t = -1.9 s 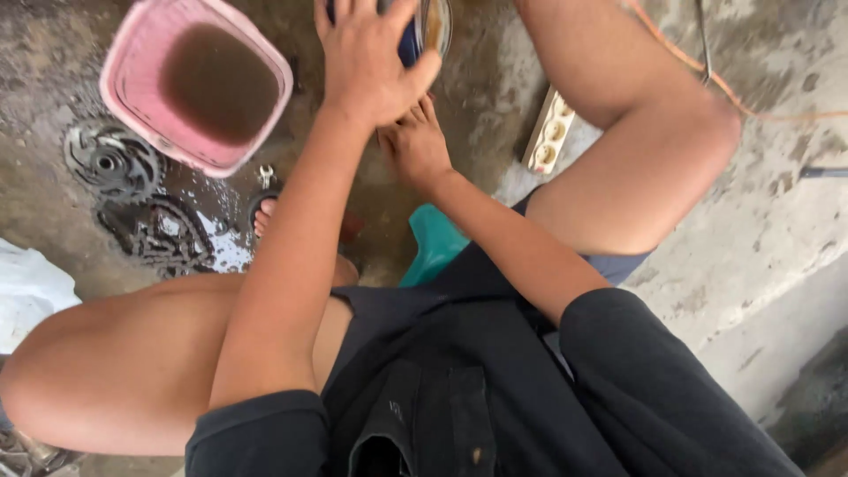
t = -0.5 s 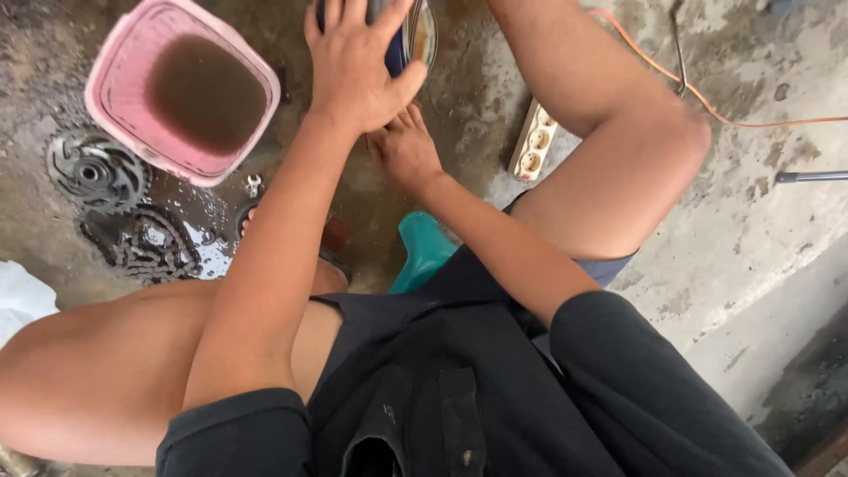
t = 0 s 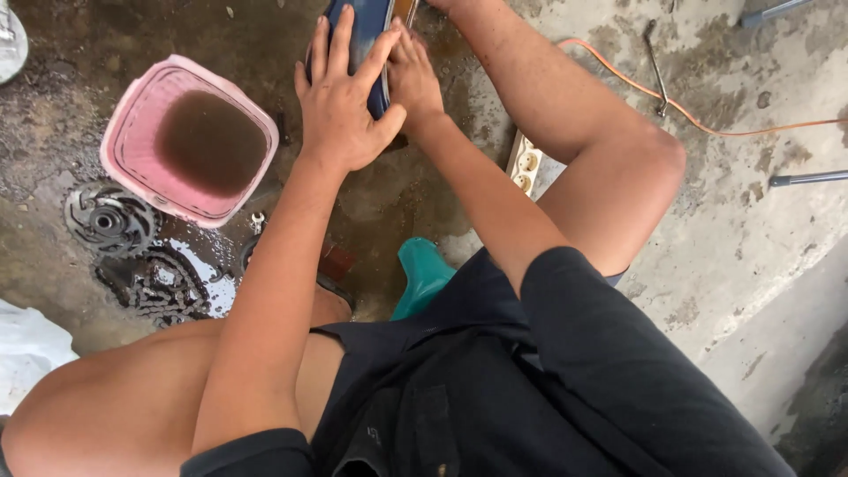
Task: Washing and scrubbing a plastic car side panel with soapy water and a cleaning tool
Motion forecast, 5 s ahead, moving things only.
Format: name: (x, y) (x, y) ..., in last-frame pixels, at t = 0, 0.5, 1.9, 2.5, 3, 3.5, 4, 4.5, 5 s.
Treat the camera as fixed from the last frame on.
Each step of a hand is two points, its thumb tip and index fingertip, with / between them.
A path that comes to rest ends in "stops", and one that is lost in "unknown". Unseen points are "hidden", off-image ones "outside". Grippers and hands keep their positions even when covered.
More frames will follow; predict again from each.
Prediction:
blue and brown plastic panel: (364, 42) outside (357, 32) (361, 31) (372, 62) (364, 72) (368, 50) (364, 39) (372, 40)
left hand: (392, 109)/(397, 29) (393, 105)/(391, 18) (398, 99)/(392, 20) (399, 103)/(394, 25) (396, 99)/(389, 20) (395, 89)/(383, 28) (403, 100)/(398, 25) (395, 95)/(387, 17) (398, 101)/(395, 22)
right hand: (374, 81)/(375, 36) (368, 69)/(375, 21) (388, 38)/outside (396, 46)/(381, 28) (378, 157)/(381, 157) (383, 104)/(370, 68) (386, 76)/(383, 33) (375, 75)/(368, 34) (386, 129)/(377, 99)

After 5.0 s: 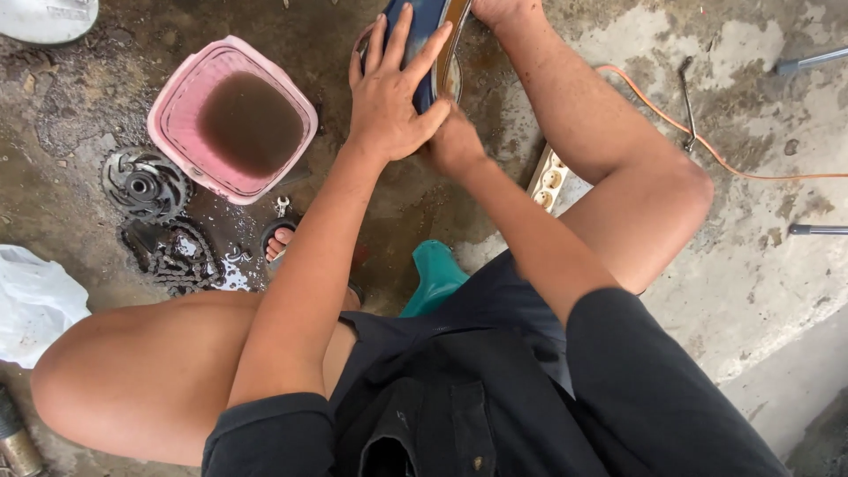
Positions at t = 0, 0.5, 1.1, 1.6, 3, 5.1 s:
blue and brown plastic panel: (424, 40) (421, 37) (417, 33) (411, 41) (428, 44) (416, 16)
left hand: (439, 101)/(448, 26) (437, 93)/(442, 21) (436, 100)/(444, 23) (436, 94)/(444, 20) (442, 92)/(445, 19) (440, 86)/outside
right hand: (419, 130)/(413, 101) (431, 113)/(426, 66) (435, 72)/(421, 33) (421, 57)/(416, 28) (402, 139)/(402, 102) (419, 26)/outside

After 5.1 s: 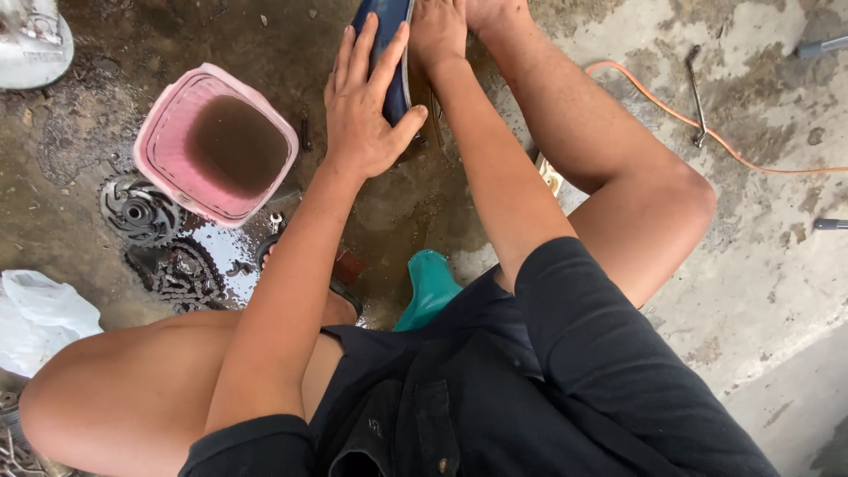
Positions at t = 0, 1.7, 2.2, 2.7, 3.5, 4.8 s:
blue and brown plastic panel: (387, 48) (398, 55) (404, 60) (393, 65) (409, 55) (404, 62)
left hand: (418, 114)/(405, 26) (422, 106)/(410, 29) (412, 109)/(404, 33) (419, 105)/(406, 33) stops
right hand: (407, 38)/outside (402, 38)/(403, 0) (397, 109)/(392, 58) unknown

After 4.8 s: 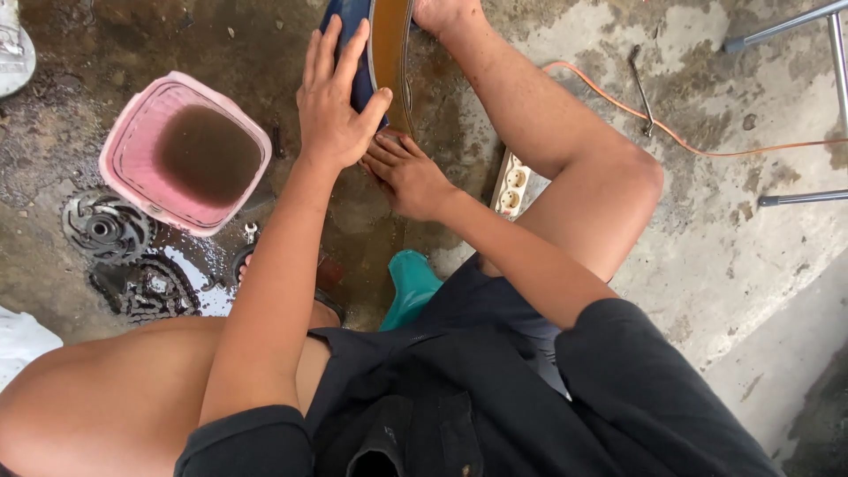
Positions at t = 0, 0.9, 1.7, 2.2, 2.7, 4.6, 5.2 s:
blue and brown plastic panel: (368, 56) (361, 22) (375, 75) (369, 43) (364, 39) (360, 38) (378, 68)
small scrubbing pad: (387, 140) hidden (387, 145) (381, 66) hidden hidden hidden

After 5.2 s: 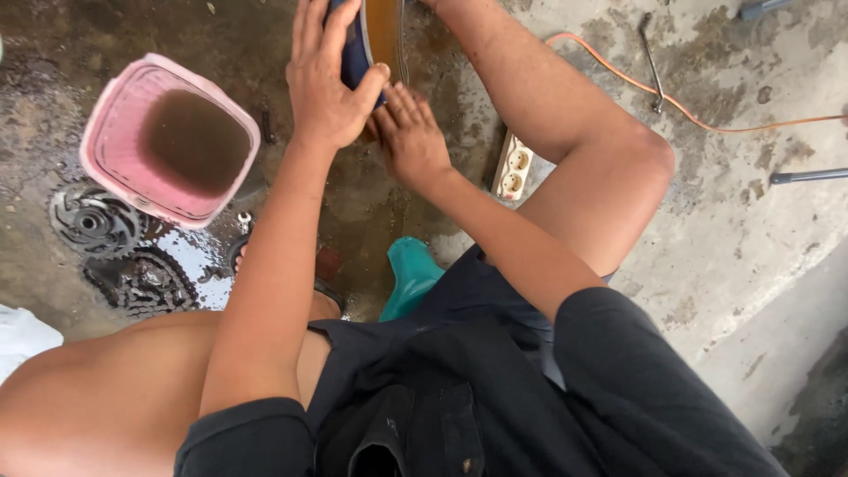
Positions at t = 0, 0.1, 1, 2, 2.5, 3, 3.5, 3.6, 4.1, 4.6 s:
blue and brown plastic panel: (368, 42) (365, 45) (360, 34) (344, 25) (365, 52) (356, 32) (346, 13) (344, 9) (362, 30) (355, 16)
small scrubbing pad: hidden hidden hidden hidden (387, 113) (380, 70) (384, 77) (385, 79) (390, 86) hidden
right hand: (375, 135)/(369, 97) (374, 106)/(369, 58) (361, 136)/(375, 126) (376, 7)/outside (368, 152)/(352, 123) (342, 114)/(346, 61) outside outside (361, 134)/(364, 137) (375, 59)/(358, 7)

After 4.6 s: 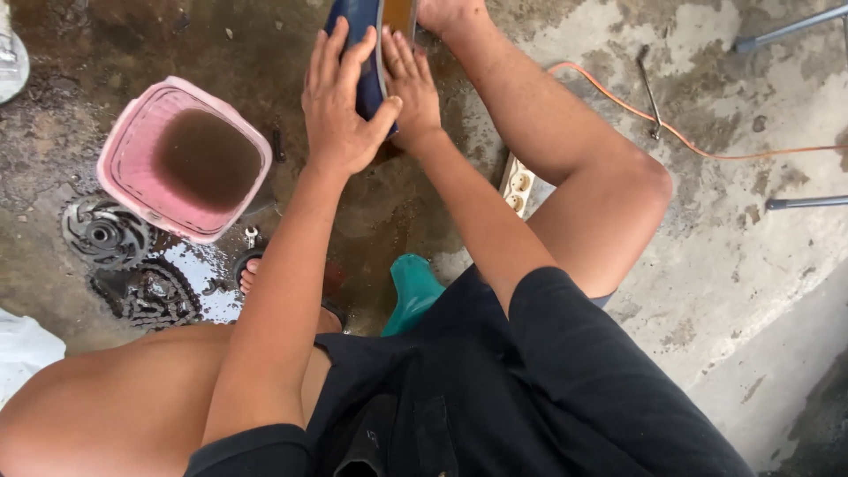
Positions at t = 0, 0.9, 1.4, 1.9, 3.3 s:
blue and brown plastic panel: (371, 50) (368, 62) (372, 53) (354, 41) (357, 85)
small scrubbing pad: hidden hidden (401, 93) hidden (353, 118)
left hand: (391, 102)/(373, 33) (395, 98)/(373, 34) (393, 92)/(375, 31) (392, 101)/(372, 35) (327, 132)/(299, 93)
right hand: (385, 85)/(371, 38) (381, 112)/(370, 84) (369, 127)/(374, 90) (385, 11)/outside (351, 149)/(345, 114)

